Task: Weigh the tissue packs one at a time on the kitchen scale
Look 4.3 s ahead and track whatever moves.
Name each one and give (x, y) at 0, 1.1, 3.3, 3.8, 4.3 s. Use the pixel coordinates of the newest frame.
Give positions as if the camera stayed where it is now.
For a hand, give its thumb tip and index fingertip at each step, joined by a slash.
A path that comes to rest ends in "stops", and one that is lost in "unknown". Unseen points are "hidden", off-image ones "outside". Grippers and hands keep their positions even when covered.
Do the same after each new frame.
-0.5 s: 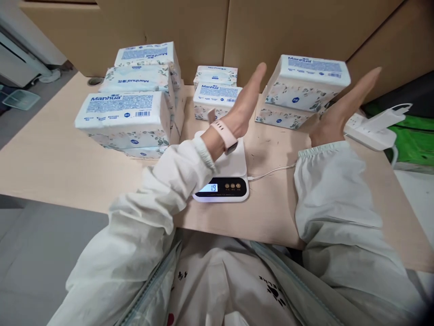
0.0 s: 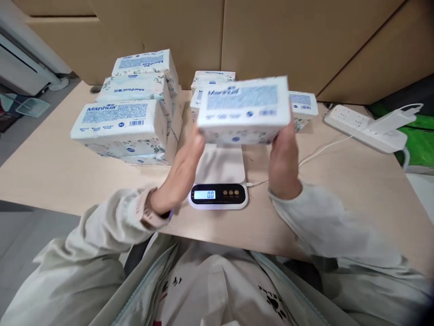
white and blue Manhua tissue pack: (244, 110) (216, 81) stops
white and blue Manhua tissue pack: (298, 110) (298, 110) (298, 110) (278, 120) (249, 135)
left hand: (209, 137)/(225, 113) (162, 169)/(179, 142) (214, 86)/(195, 62) unknown
right hand: (287, 128)/(283, 87) (253, 180)/(259, 147) (255, 89)/(256, 79) unknown

